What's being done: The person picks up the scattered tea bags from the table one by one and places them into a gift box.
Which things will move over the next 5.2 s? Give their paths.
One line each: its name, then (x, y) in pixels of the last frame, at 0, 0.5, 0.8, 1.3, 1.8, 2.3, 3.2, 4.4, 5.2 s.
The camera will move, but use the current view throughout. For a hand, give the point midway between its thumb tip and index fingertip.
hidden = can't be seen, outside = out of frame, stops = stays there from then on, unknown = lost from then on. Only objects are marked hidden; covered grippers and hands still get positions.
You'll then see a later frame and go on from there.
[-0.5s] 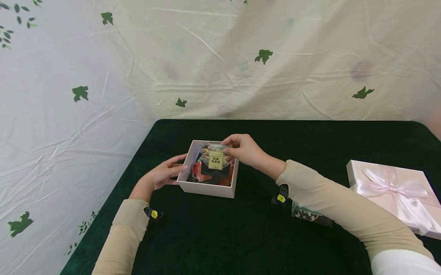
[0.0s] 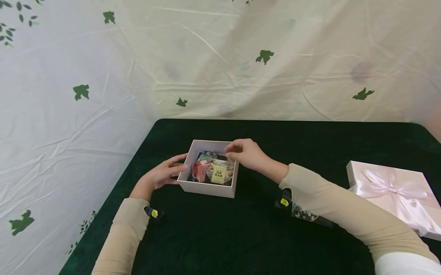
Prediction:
tea bag with teal label: (311, 216) (311, 216) (311, 216) (311, 216) (311, 216) (314, 207) (313, 209) (293, 197) (261, 170)
right hand: (227, 153) (237, 151) (250, 152) (271, 163) (289, 181) (300, 198) (302, 203) (295, 182) (269, 157)

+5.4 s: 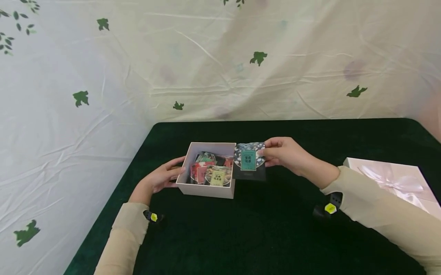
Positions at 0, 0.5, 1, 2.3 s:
tea bag with teal label: (249, 161) (233, 155) (222, 151) (222, 164)
right hand: (259, 151) (244, 145) (232, 142) (233, 144)

